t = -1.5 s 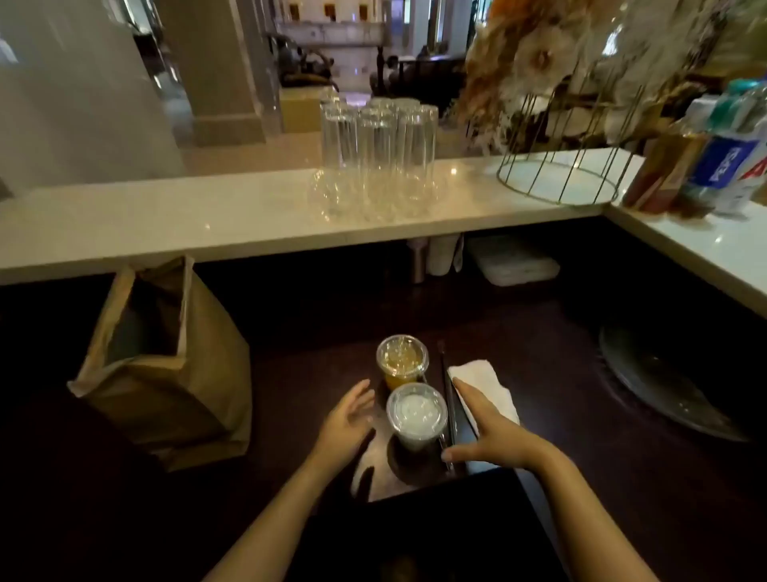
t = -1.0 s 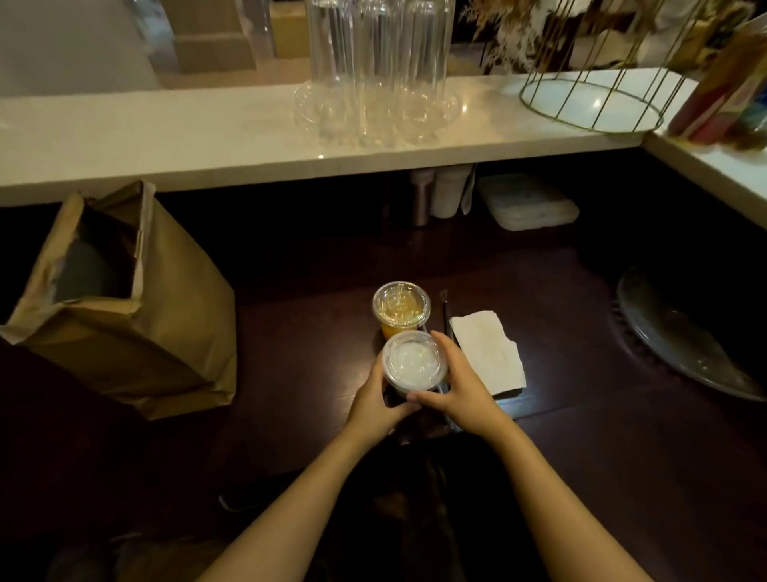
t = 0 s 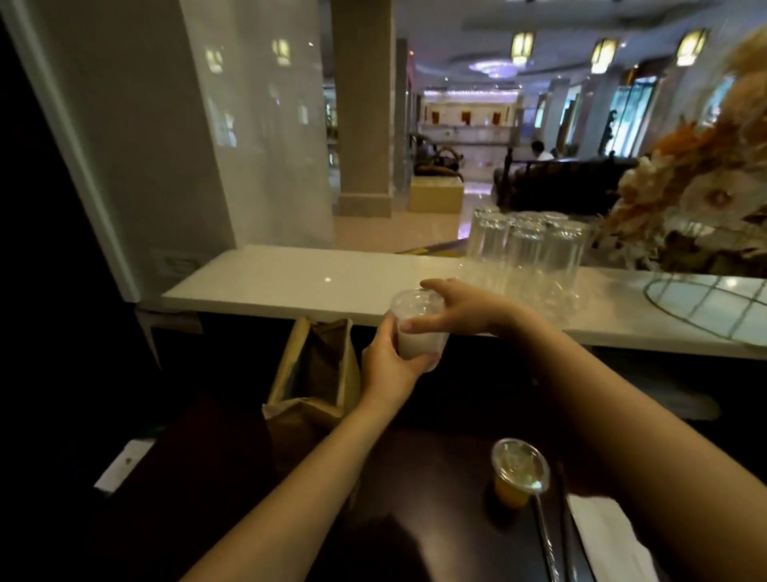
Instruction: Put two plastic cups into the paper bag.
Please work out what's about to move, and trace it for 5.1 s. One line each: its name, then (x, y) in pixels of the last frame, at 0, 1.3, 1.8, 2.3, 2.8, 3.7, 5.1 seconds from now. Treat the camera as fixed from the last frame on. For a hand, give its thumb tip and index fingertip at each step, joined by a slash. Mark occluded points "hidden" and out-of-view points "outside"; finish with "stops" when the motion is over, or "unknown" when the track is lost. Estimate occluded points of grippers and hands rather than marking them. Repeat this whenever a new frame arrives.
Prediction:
lidded plastic cup of white drink: (418, 326) (301, 357) (305, 373) (308, 387) (311, 398) hidden hidden
lidded plastic cup of orange drink: (519, 472) (519, 472) (519, 472) (519, 472) (519, 472) (519, 472) (484, 403)
brown paper bag: (312, 396) (326, 420) (322, 413) (319, 419) (317, 421) (308, 413) (307, 402)
left hand: (438, 353)/(410, 305) (288, 340)/(294, 313) (280, 366)/(292, 322) (281, 373)/(294, 329) (268, 374)/(283, 331) (319, 326)/(315, 296) (500, 444)/(486, 405)
right hand: (397, 322)/(418, 279) (293, 381)/(304, 328) (306, 416)/(331, 374) (305, 410)/(332, 377) (294, 419)/(324, 375) (385, 377)/(388, 318) (478, 426)/(483, 366)

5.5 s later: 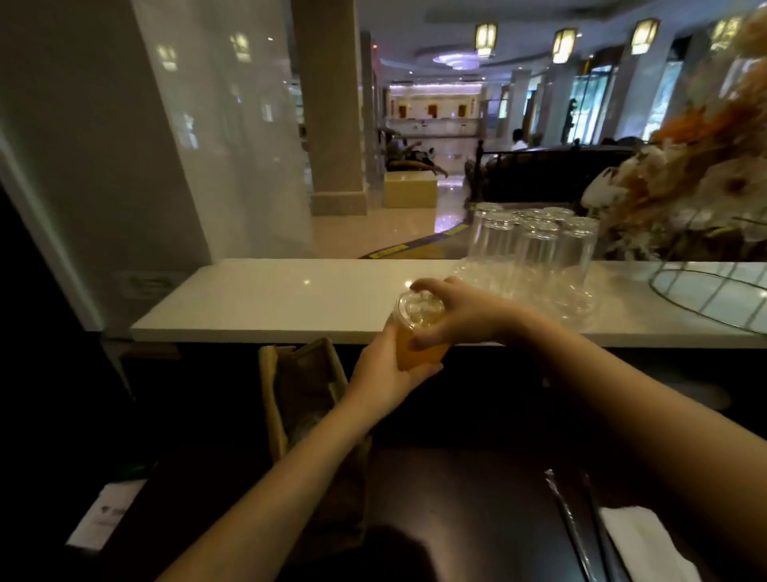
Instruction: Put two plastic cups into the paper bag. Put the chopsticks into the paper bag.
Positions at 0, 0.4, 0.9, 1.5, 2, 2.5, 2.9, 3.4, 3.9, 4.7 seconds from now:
lidded plastic cup of orange drink: (421, 328) (298, 364) (299, 413) (302, 441) (303, 462) (301, 476) (299, 468) stops
pair of dark wrapped chopsticks: (584, 528) (584, 528) (584, 528) (584, 528) (584, 528) (584, 528) (584, 528) (584, 528) (584, 528) (543, 499)
brown paper bag: (314, 438) (317, 458) (318, 462) (317, 449) (315, 468) (310, 474) (302, 448) (316, 447) (306, 447) (306, 447)
left hand: (443, 360)/(410, 309) (313, 460)/(322, 450) (306, 469)/(318, 456) (295, 426)/(305, 427) (247, 477)/(255, 475) (241, 479)/(250, 486) (234, 439)/(248, 444) (285, 394)/(298, 399) (530, 489)/(541, 458) (550, 496)/(555, 501)
right hand: (406, 343)/(408, 282) (281, 376)/(296, 315) (291, 453)/(301, 377) (303, 484)/(321, 434) (278, 486)/(324, 430) (275, 496)/(320, 437) (286, 476)/(307, 400) (316, 418)/(325, 351) (599, 518)/(610, 511) (567, 573)/(571, 568)

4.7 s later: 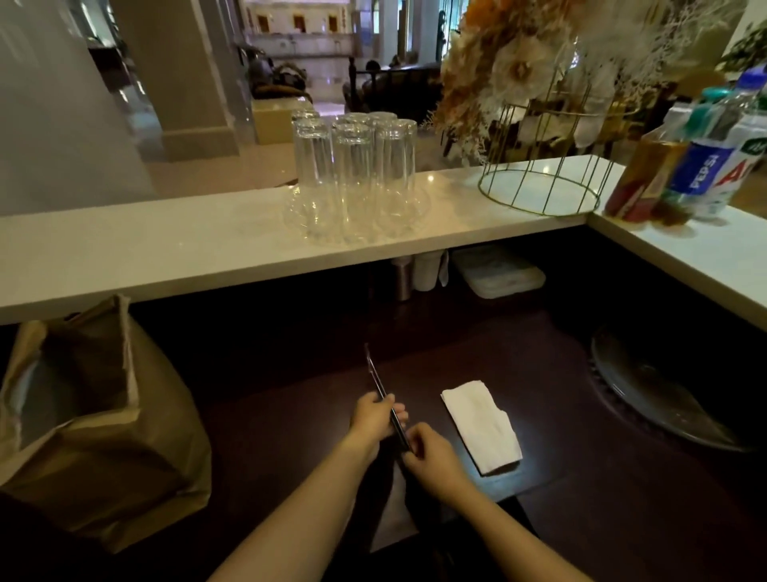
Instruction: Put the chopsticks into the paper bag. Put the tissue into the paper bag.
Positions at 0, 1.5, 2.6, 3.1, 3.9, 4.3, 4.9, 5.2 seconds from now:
pair of dark wrapped chopsticks: (387, 400) outside hidden hidden hidden hidden hidden hidden
white folded tissue: (482, 426) (482, 426) (482, 426) (482, 426) (482, 426) (482, 426) (470, 417) (454, 389)
brown paper bag: (102, 426) (145, 420) (147, 444) (167, 437) (161, 424) (117, 420) stops
left hand: (393, 395)/(397, 398) (74, 425)/(100, 415) outside outside (22, 385)/(12, 319) (350, 399)/(346, 355) (461, 425)/(438, 412) (449, 391)/(453, 395)
right hand: (406, 455)/(409, 449) (26, 206)/(29, 210) (32, 394)/(34, 405) (45, 441)/(43, 406) (98, 366)/(102, 278) (399, 375)/(406, 333) (487, 445)/(495, 428) (462, 416)/(466, 399)

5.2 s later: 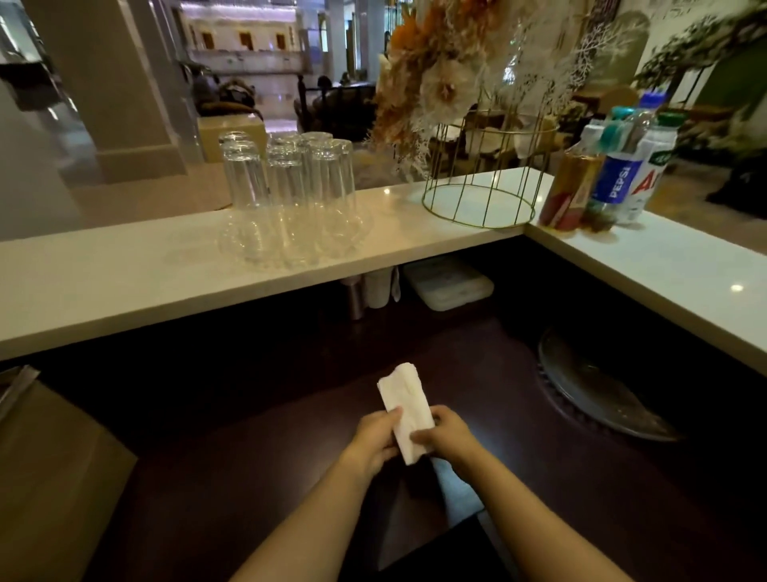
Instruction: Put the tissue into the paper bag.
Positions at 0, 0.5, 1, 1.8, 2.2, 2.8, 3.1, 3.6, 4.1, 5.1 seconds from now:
white folded tissue: (406, 410) (331, 317) outside outside outside outside outside outside outside outside
brown paper bag: (54, 480) (54, 480) (54, 480) (109, 457) (136, 483) (153, 474) (158, 476) (184, 471) (169, 477) (156, 471)
left hand: (402, 413)/(407, 416) (321, 299)/(319, 289) outside outside outside outside outside outside outside outside
right hand: (415, 439)/(420, 419) (334, 306)/(342, 282) (3, 271)/(40, 248) outside outside outside outside outside/(22, 458) outside outside

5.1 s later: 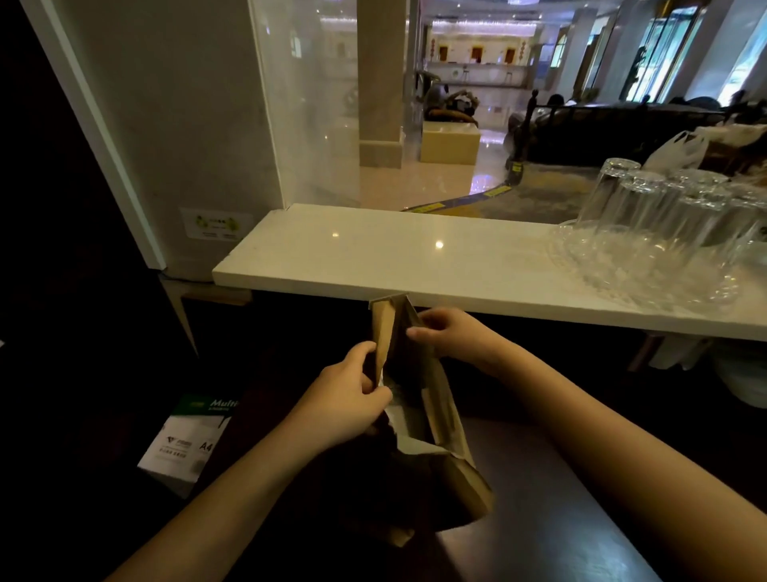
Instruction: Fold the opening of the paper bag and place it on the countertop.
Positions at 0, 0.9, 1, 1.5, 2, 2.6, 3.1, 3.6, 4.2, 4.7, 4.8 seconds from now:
brown paper bag: (417, 426) (419, 432) (418, 443) (414, 426) (429, 428) (437, 443) (445, 450) stops
left hand: (390, 388)/(378, 332) (423, 402)/(436, 343) (393, 410)/(410, 333) (364, 393)/(347, 315) (371, 395)/(373, 362) (389, 408)/(403, 379) (404, 417)/(419, 394) (403, 403)/(397, 397) (401, 407)/(395, 392) (396, 411)/(401, 364) (397, 408)/(388, 339)
right hand: (404, 330)/(406, 328) (436, 365)/(422, 364) (449, 366)/(429, 358) (495, 436)/(503, 408) (504, 394)/(492, 381) (510, 399)/(504, 374) (508, 403)/(488, 381) (507, 398)/(515, 388) (508, 391)/(508, 380) (513, 398)/(513, 361) (512, 396)/(520, 344)

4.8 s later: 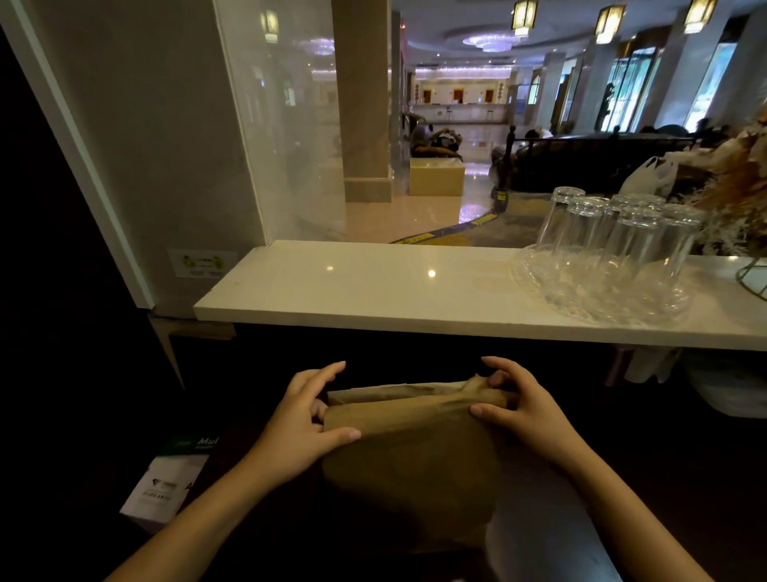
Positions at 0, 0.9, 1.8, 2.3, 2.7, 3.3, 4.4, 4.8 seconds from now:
left hand: (359, 427)/(350, 361) (364, 419)/(366, 410) (381, 420)/(390, 396) (364, 418)/(360, 412) (344, 389)/(353, 397) (350, 385)/(357, 375) (389, 408)/(388, 415) (386, 415)/(391, 416)
right hand: (472, 411)/(479, 361) (472, 402)/(465, 390) (467, 419)/(462, 402) (466, 401)/(468, 398) (474, 376)/(461, 393) (478, 375)/(465, 367) (460, 399)/(459, 408) (451, 392)/(450, 405)

